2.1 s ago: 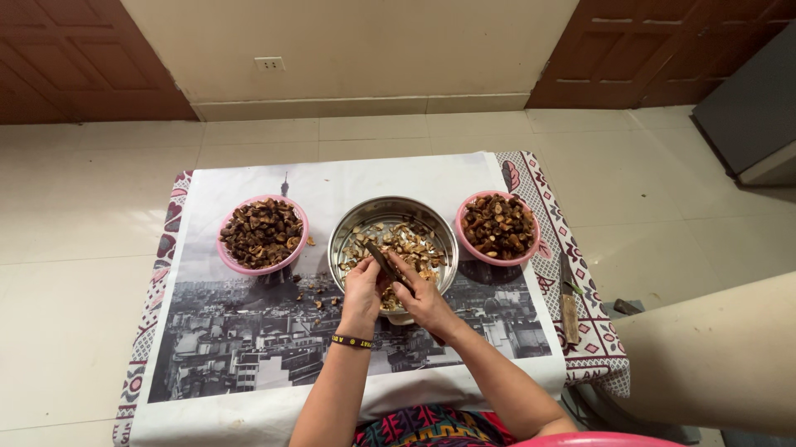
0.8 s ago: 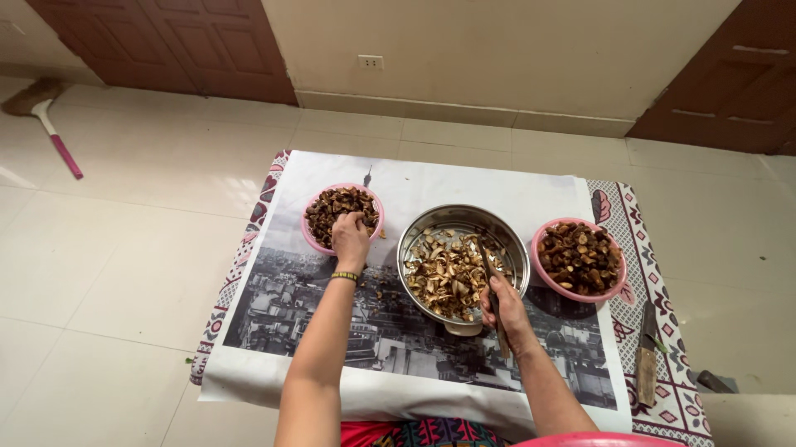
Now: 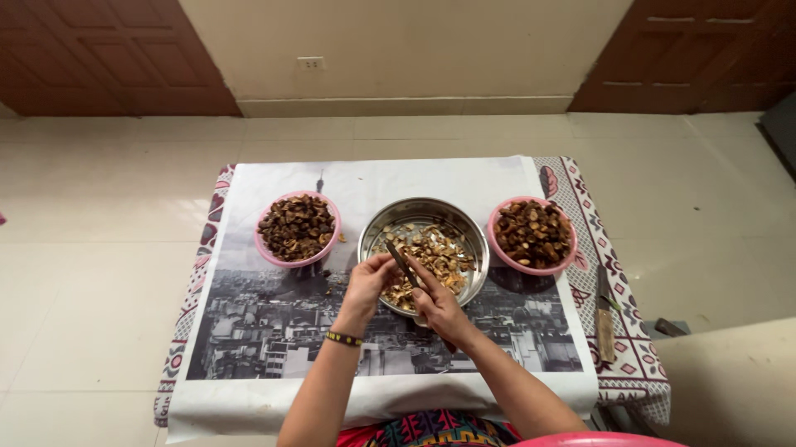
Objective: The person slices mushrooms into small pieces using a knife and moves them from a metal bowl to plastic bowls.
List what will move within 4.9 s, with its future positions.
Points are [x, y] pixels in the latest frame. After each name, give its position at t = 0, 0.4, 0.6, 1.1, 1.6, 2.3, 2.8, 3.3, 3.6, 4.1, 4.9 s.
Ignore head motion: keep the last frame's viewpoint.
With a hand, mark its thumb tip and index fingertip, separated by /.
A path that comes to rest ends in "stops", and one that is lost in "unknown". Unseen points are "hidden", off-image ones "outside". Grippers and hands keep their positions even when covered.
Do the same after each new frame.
dark-bladed knife: [418, 286] [425, 288] [427, 285] [456, 284] [431, 280] [435, 284] [456, 287] [447, 288] [444, 284] [439, 283] [451, 281]
brown mushroom piece: [393, 260] [401, 266] [405, 265] [414, 258] [409, 262] [408, 260] [417, 258] [417, 259] [414, 256] [422, 259] [423, 257]
left hand: [392, 260]/[399, 257] [406, 264]/[411, 264] [411, 264]/[414, 264] [409, 261]/[414, 258] [413, 260]/[416, 261] stops
right hand: [415, 294]/[411, 257] [422, 295]/[421, 255] [421, 293]/[421, 255] [452, 268]/[446, 246] [425, 286]/[422, 259] [429, 291]/[426, 255] [452, 268]/[446, 253] [436, 274]/[427, 258] [443, 280]/[444, 249] [434, 280]/[430, 261] [452, 271]/[432, 253]

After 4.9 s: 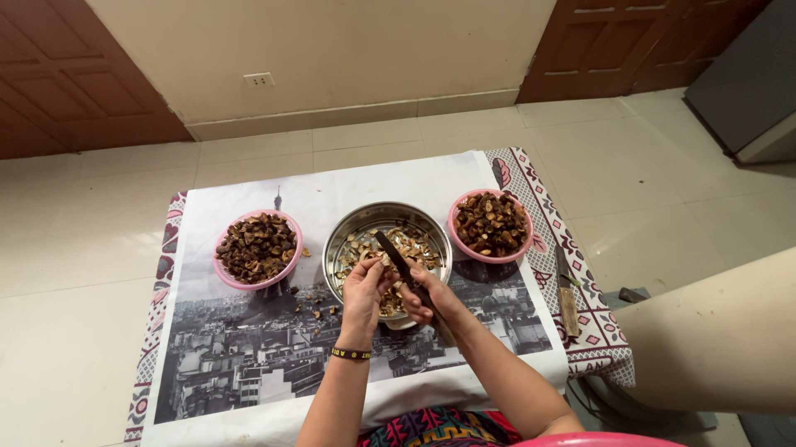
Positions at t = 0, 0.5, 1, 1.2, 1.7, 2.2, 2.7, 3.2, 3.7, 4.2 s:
dark-bladed knife: [412, 281] [400, 288] [399, 287] [399, 287] [416, 283] [399, 287] [406, 287] [406, 281] [397, 289] [399, 284]
brown mushroom piece: [384, 261] [372, 263] stops
right hand: [411, 271]/[391, 256] [396, 289]/[387, 257] [394, 292]/[389, 262] [392, 291]/[387, 263] [409, 269]/[396, 257] [395, 293]/[384, 258] [396, 279]/[384, 262] [401, 277]/[390, 251] [392, 295]/[383, 259] [391, 287]/[390, 259]

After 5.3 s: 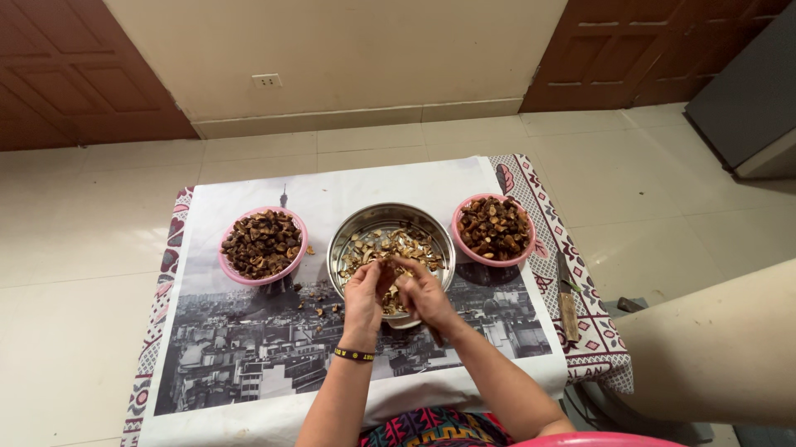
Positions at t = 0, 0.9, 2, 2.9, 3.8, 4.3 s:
dark-bladed knife: [408, 287] [421, 287] [424, 284] [420, 283] [432, 301] [395, 293]
left hand: [373, 265]/[378, 264] [370, 264]/[377, 265] [373, 263]/[381, 264] [382, 264]/[380, 264] [262, 232]/[257, 226] [370, 274]/[373, 262]
right hand: [401, 280]/[391, 261] [414, 268]/[406, 251] [417, 264]/[413, 248] [411, 272]/[408, 250] [418, 285]/[412, 270] [392, 301]/[382, 263]

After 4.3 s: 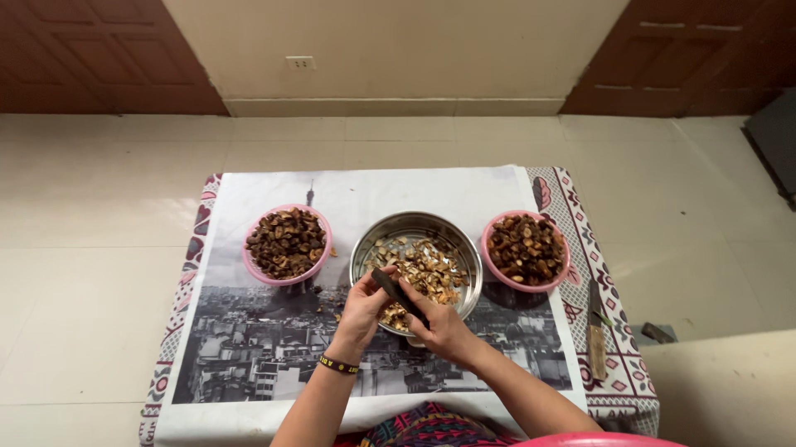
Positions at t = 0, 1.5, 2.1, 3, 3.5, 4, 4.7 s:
dark-bladed knife: [415, 312] [438, 310] [427, 304] [427, 302] [444, 300] [427, 299] [448, 297]
brown mushroom piece: [382, 282] [413, 280] [401, 282] [398, 279] [410, 273] [398, 279] [404, 270]
left hand: [390, 285]/[394, 272] [405, 281]/[413, 274] [406, 277]/[413, 269] [404, 274]/[411, 266] [404, 277]/[411, 271] [405, 275]/[411, 267] [400, 272]/[407, 265]
right hand: [412, 320]/[405, 278] [427, 300]/[417, 282] [422, 311]/[414, 275] [422, 311]/[413, 271] [434, 286]/[422, 271] [418, 309]/[412, 268] [437, 281]/[433, 265]

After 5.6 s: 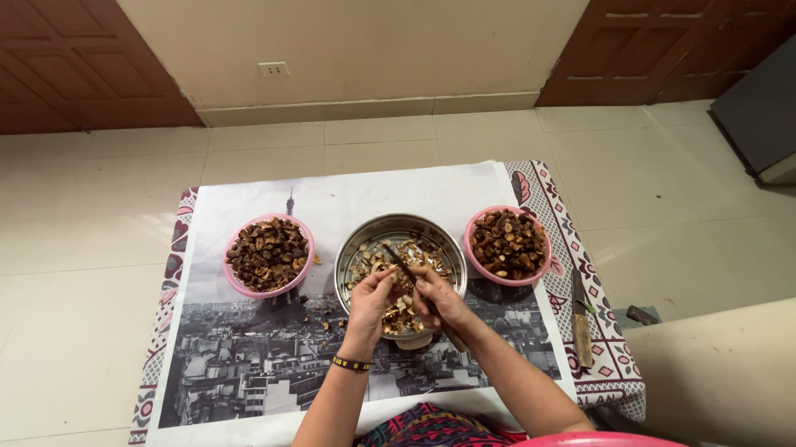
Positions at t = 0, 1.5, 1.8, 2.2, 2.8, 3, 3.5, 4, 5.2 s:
dark-bladed knife: [423, 293] [407, 301] [409, 297] [420, 293] [411, 299] [407, 303] [432, 298] [408, 301] [409, 302]
brown mushroom piece: [394, 274] [378, 279] [382, 280] [395, 276] [380, 276] [377, 282] stops
left hand: [391, 277]/[397, 272] [382, 275]/[389, 270] [387, 277]/[393, 277] [392, 276]/[396, 277] [383, 276]/[387, 268] [386, 279]/[387, 269] [384, 280]/[374, 267] [389, 280]/[379, 270] [384, 278]/[390, 280]
right hand: [420, 284]/[405, 274] [402, 308]/[392, 272] [402, 303]/[396, 273] [418, 282]/[401, 276] [404, 303]/[401, 270] [398, 308]/[395, 272] [421, 284]/[417, 260] [401, 308]/[393, 279] [402, 311]/[394, 277]

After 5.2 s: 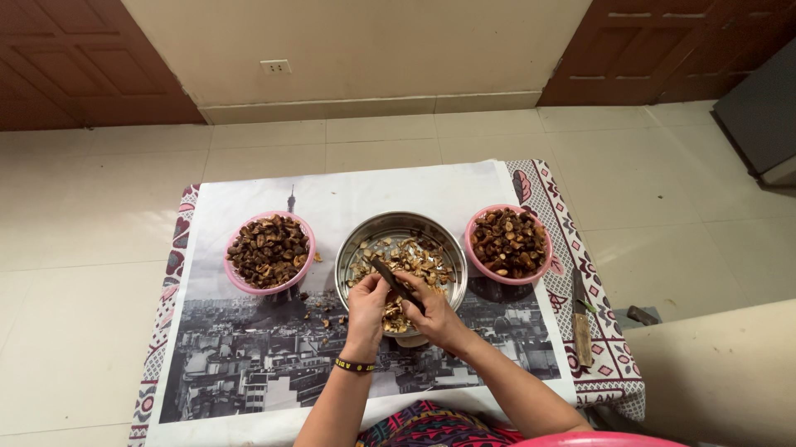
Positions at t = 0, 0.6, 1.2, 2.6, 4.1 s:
dark-bladed knife: [410, 298] [424, 286] [428, 299] [434, 307] [444, 309]
brown mushroom piece: [382, 279] [385, 275] [398, 276] [405, 289] hidden
left hand: [386, 274]/[392, 276] [382, 275]/[386, 274] [398, 276]/[400, 276] [408, 289]/[403, 288] [292, 234]/[294, 236]
right hand: [403, 307]/[396, 273] [424, 279]/[410, 268] [431, 290]/[412, 283] [435, 293]/[415, 291] [428, 291]/[421, 276]

